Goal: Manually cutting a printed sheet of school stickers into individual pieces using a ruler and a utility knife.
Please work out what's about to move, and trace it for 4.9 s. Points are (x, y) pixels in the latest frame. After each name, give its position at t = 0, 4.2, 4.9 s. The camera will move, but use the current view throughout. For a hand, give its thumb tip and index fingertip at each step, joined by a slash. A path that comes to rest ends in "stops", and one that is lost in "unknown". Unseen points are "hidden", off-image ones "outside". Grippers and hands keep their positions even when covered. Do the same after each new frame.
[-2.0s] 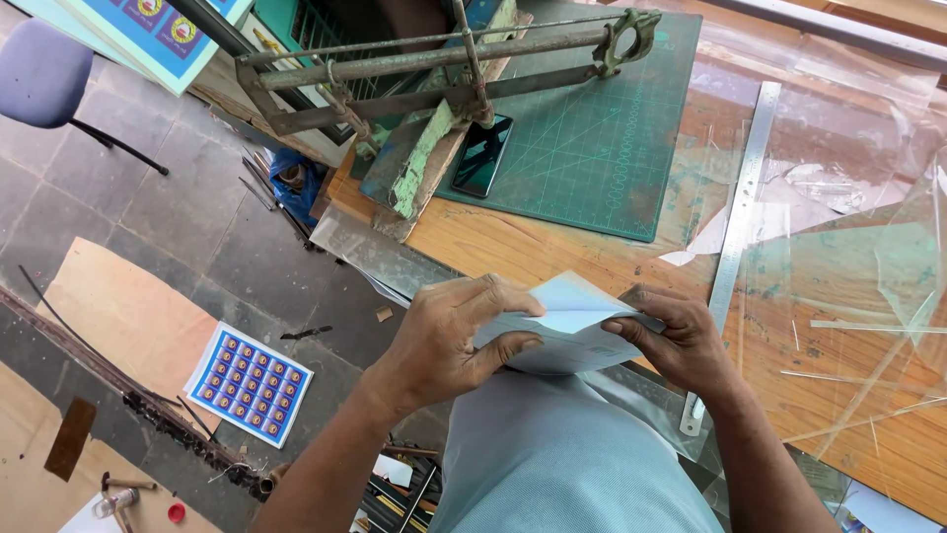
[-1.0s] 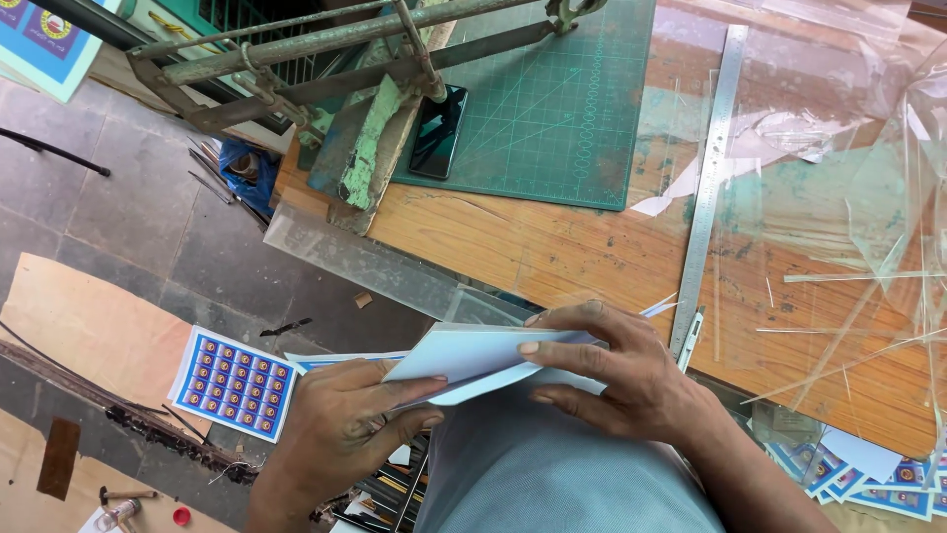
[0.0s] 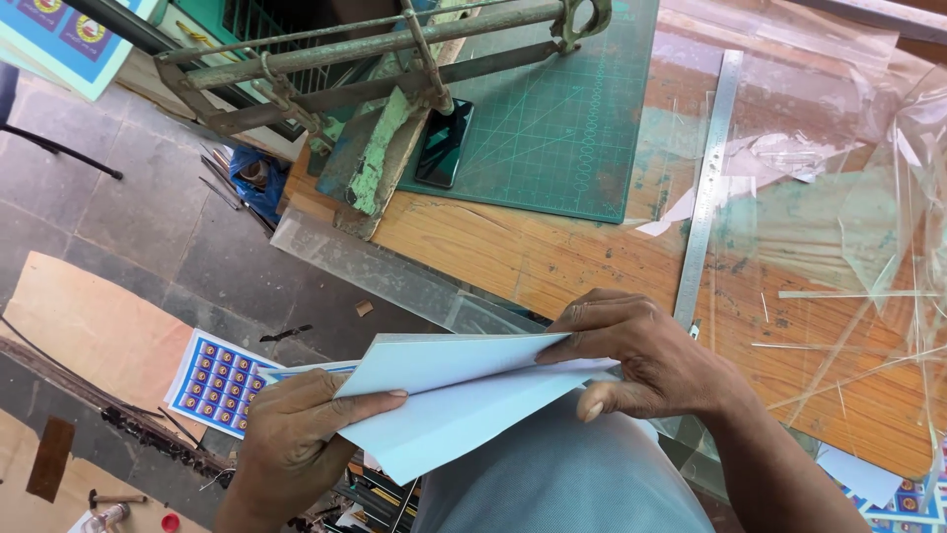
white backing paper sheet: (459, 392) outside outside
blue printed sticker sheet with clear film: (318, 370) (613, 190) (613, 190)
left hand: (383, 426)/(401, 388) (700, 507)/(710, 506) (875, 480)/(890, 475)
right hand: (590, 427)/(549, 358) outside outside

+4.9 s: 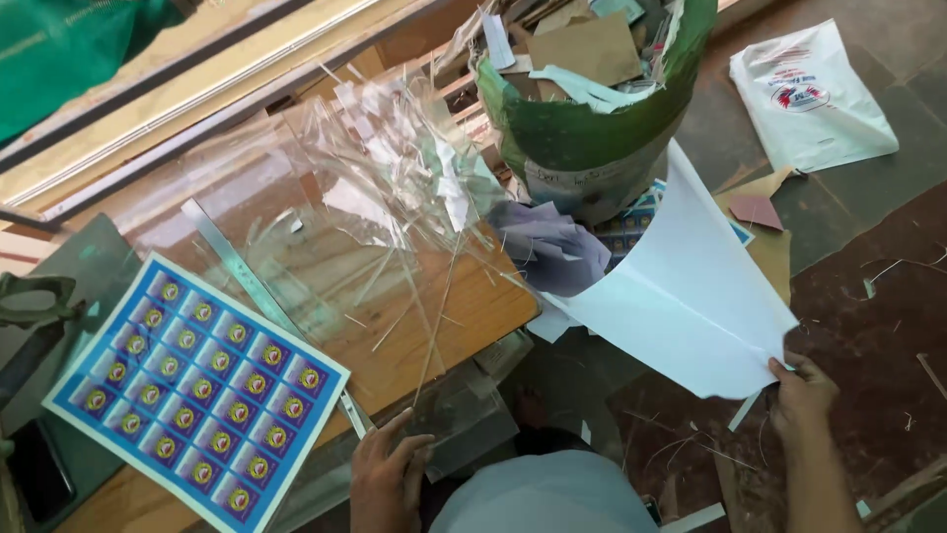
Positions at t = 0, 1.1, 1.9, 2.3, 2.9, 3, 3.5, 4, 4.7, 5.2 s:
white backing paper sheet: (688, 296) (620, 272) (602, 280) (602, 280) hidden hidden hidden hidden hidden hidden
blue printed sticker sheet with clear film: (197, 391) (197, 391) (197, 391) (290, 359) (301, 339) (299, 327) (319, 344) (272, 380) (266, 473) (267, 477)
long steel ruler: (259, 296) (259, 296) (259, 296) (259, 296) (259, 296) (259, 296) (259, 296) (259, 296) (365, 278) (361, 245)
white utility knife: (355, 415) (355, 415) (355, 415) (355, 415) (388, 379) (393, 380) (419, 347) (417, 347) (373, 350) (339, 339)
left hand: (426, 456)/(428, 443) outside outside (228, 480)/(207, 489) (237, 436)/(254, 431) (245, 424)/(260, 417) (172, 475)/(210, 454) (64, 491)/(98, 472) outside outside
right hand: (769, 356)/(775, 345) (709, 298)/(696, 286) (618, 252)/(657, 222) (373, 396)/(380, 351) (400, 397)/(417, 382) (403, 391)/(420, 380) (423, 358)/(436, 344) (419, 363)/(436, 351) (375, 372)/(397, 365) (344, 342)/(364, 344)

